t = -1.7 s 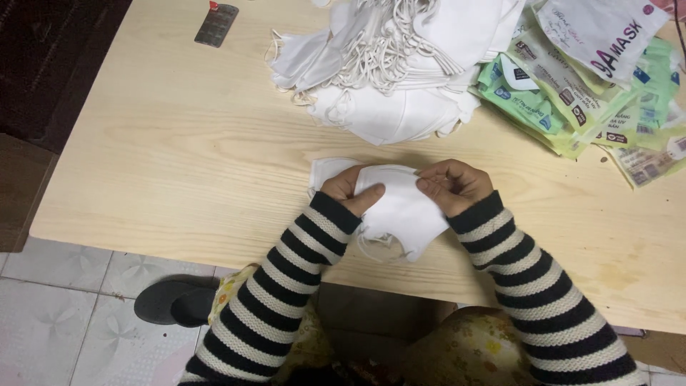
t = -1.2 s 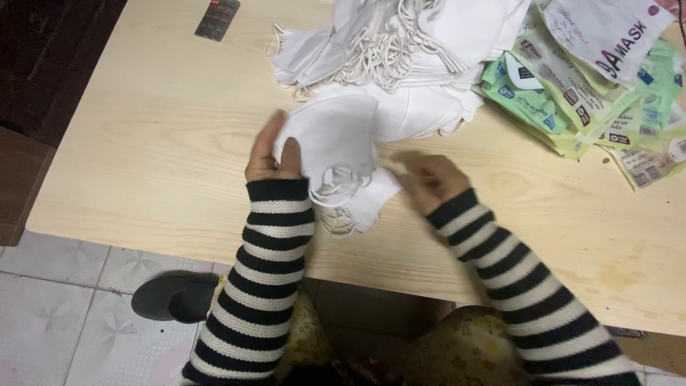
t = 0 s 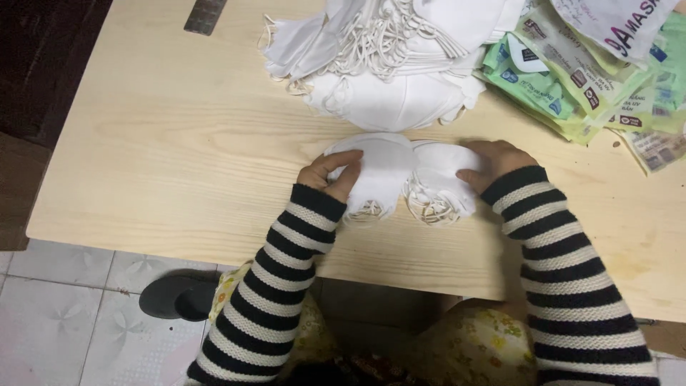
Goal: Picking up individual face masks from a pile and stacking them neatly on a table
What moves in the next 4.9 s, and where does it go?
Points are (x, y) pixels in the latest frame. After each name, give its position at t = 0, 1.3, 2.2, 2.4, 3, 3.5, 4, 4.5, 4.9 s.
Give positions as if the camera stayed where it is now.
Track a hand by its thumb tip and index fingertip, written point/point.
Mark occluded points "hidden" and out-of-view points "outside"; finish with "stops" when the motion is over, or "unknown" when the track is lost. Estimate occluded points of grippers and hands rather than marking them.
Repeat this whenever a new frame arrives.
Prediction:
bunch of white face masks: (370, 175) (385, 184) (383, 183) (373, 170) (369, 167) (369, 172) (368, 171) (383, 181) (388, 204)
white face mask: hidden hidden hidden hidden (431, 178) (431, 178) (435, 181) (420, 234) (402, 219)
left hand: (360, 169)/(358, 153) (379, 168)/(377, 162) (361, 164)/(363, 160) (351, 154)/(355, 152) (341, 150)/(346, 149) (345, 151)/(350, 151) (345, 151)/(348, 149) (367, 162)/(369, 159) (376, 171)/(382, 180)
right hand: (462, 173)/(466, 146) (424, 210)/(429, 206) (402, 281)/(413, 290) (431, 210)/(431, 205) (430, 187)/(446, 146) (431, 186)/(445, 156) (444, 173)/(456, 163) (425, 222)/(420, 213) (406, 208)/(409, 202)

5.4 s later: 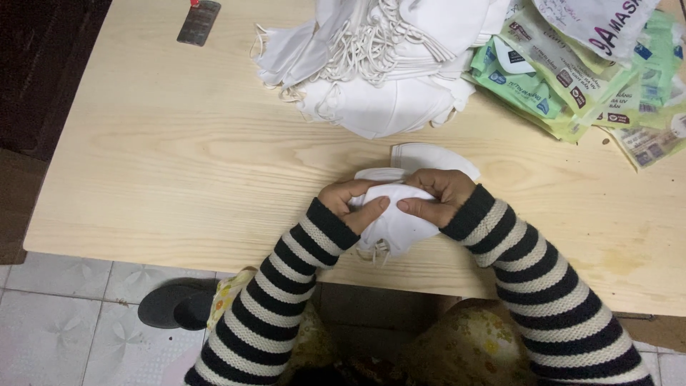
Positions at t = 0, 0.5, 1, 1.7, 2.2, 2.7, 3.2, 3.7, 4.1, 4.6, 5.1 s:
bunch of white face masks: (388, 210) (376, 195) (376, 195) (372, 190) (371, 190) (370, 190) (370, 190) (367, 187) (362, 186) (384, 201) (381, 195)
white face mask: hidden hidden (426, 171) (426, 171) (426, 171) (426, 171) (426, 171) (439, 164) (423, 183) (390, 206) hidden
left hand: (393, 196)/(392, 186) (362, 177)/(360, 170) (363, 176)/(363, 169) (363, 179)/(356, 168) (364, 175)/(357, 166) (360, 171)/(355, 162) (360, 170)/(356, 165) (355, 170)/(351, 164) (352, 166)/(354, 162) (364, 169)/(367, 169) (365, 172)/(365, 169)
right hand: (398, 207)/(402, 200) (425, 172)/(432, 148) (429, 183)/(440, 142) (430, 181)/(446, 147) (430, 184)/(445, 144) (430, 184)/(442, 152) (429, 185)/(444, 143) (456, 146)/(462, 141) (435, 167)/(440, 159) (395, 186)/(400, 181) (422, 157)/(430, 150)

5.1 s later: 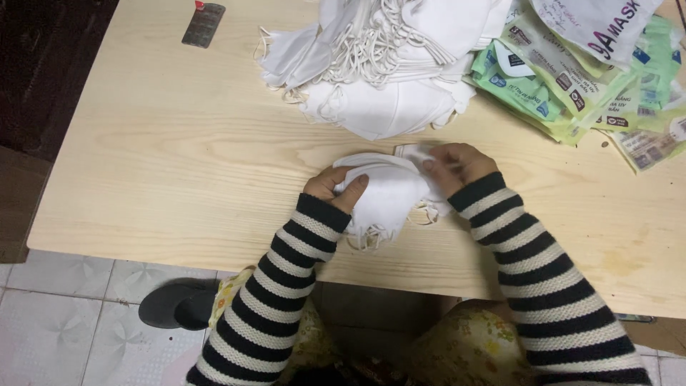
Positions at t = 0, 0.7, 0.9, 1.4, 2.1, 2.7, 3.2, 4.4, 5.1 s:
white face mask: (423, 169) (432, 174) (446, 155) (403, 202) (391, 206) hidden hidden hidden hidden
white face mask: hidden hidden hidden hidden hidden (424, 166) (461, 152) (391, 209) hidden
left hand: (369, 175)/(368, 171) (356, 161)/(360, 159) (364, 171)/(362, 167) (364, 171)/(364, 170) (373, 180)/(366, 171) (364, 177)/(361, 166) (352, 175)/(356, 171) (369, 183)/(372, 172) (366, 171)/(356, 167)
right hand: (424, 160)/(432, 153) (440, 164)/(448, 151) (466, 141)/(470, 137) (416, 178)/(418, 172) (423, 161)/(428, 159) (431, 183)/(437, 146) (495, 135)/(497, 133) (399, 181)/(404, 179) (431, 179)/(444, 153)

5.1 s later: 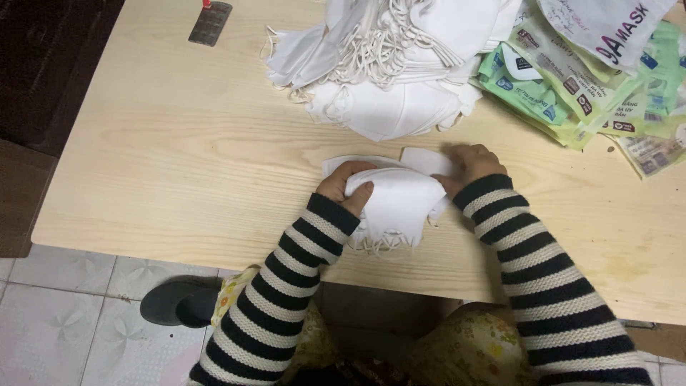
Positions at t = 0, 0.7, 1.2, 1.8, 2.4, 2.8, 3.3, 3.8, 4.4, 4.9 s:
bunch of white face masks: (394, 206) (389, 198) (389, 202) (335, 138) (350, 152) (361, 159) (370, 168) (391, 196) stops
small stack of white face masks: (341, 164) (341, 164) (341, 164) (341, 164) (371, 198) (385, 195) (453, 174) (462, 175) stops
white face mask: (429, 163) (470, 144) (413, 201) hidden hidden hidden hidden hidden hidden hidden
left hand: (374, 170)/(362, 165) (361, 180)/(358, 150) (367, 173)/(354, 143) (294, 143)/(279, 125) (309, 148)/(286, 120) (315, 148)/(312, 127) (333, 158)/(334, 143) (366, 180)/(371, 171) stops
right hand: (436, 179)/(450, 154) (504, 129)/(510, 132) (425, 176)/(431, 177) (404, 174)/(407, 163) (381, 203)/(382, 185) (389, 207)/(390, 184) (434, 211)/(427, 187) (443, 180)/(456, 147) (446, 186)/(464, 157) (450, 166)/(463, 158)

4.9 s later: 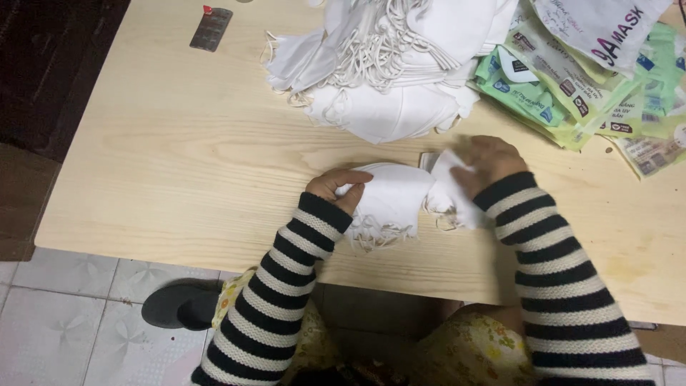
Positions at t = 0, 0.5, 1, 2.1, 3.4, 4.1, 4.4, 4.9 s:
bunch of white face masks: (386, 202) (386, 200) (383, 201) (397, 212) (384, 209) (397, 223) (400, 216) (400, 216)
white face mask: (452, 188) (463, 187) (434, 206) (397, 216) hidden hidden hidden hidden
white face mask: hidden hidden hidden (439, 172) (433, 231) (403, 234) (400, 223) hidden
left hand: (361, 185)/(369, 177) (363, 184)/(370, 176) (360, 167)/(369, 172) (380, 186)/(374, 182) (377, 184)/(373, 179) (388, 195)/(385, 186) (383, 191)/(380, 184) (380, 191)/(378, 185)
right hand: (448, 169)/(460, 161) (468, 177)/(474, 147) (422, 198)/(421, 186) (431, 168)/(440, 153) (428, 191)/(432, 180) (396, 199)/(400, 191) (434, 163)/(438, 155) (444, 182)/(451, 156)

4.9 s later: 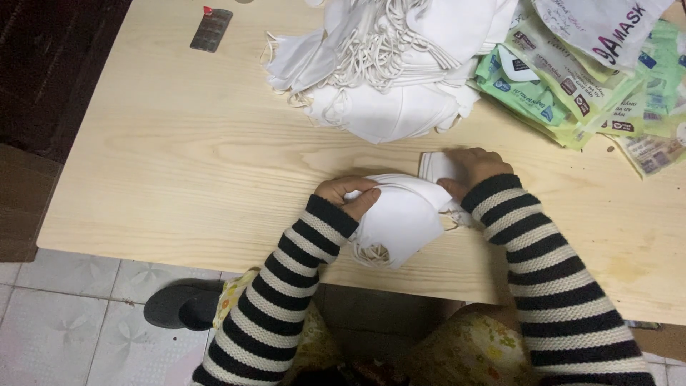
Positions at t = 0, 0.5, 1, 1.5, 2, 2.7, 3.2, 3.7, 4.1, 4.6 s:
bunch of white face masks: (399, 217) (398, 216) (386, 215) (382, 217) (382, 219) (390, 228) (389, 230) (398, 220) (393, 216) (387, 211)
white face mask: (442, 174) (452, 181) (438, 216) (413, 227) (411, 242) (398, 234) (395, 236) hidden hidden hidden
white face mask: hidden hidden hidden (457, 176) (457, 176) (457, 176) (457, 176) (457, 176) (457, 176) (437, 173)
left hand: (378, 191)/(377, 185) (380, 190)/(376, 184) (380, 188)/(377, 183) (382, 188)/(380, 185) (385, 189)/(380, 184) (389, 193)/(387, 187) (391, 197)/(390, 189) (381, 191)/(377, 185) (370, 183)/(368, 180) (358, 170)/(362, 170)
right hand: (443, 182)/(451, 155) (450, 174)/(462, 166) (421, 201)/(423, 182) (394, 214)/(403, 188) (397, 220)/(390, 212) (384, 215)/(401, 146) (382, 213)/(401, 143) (439, 176)/(455, 141) (440, 181)/(458, 149) (474, 156)/(479, 143)

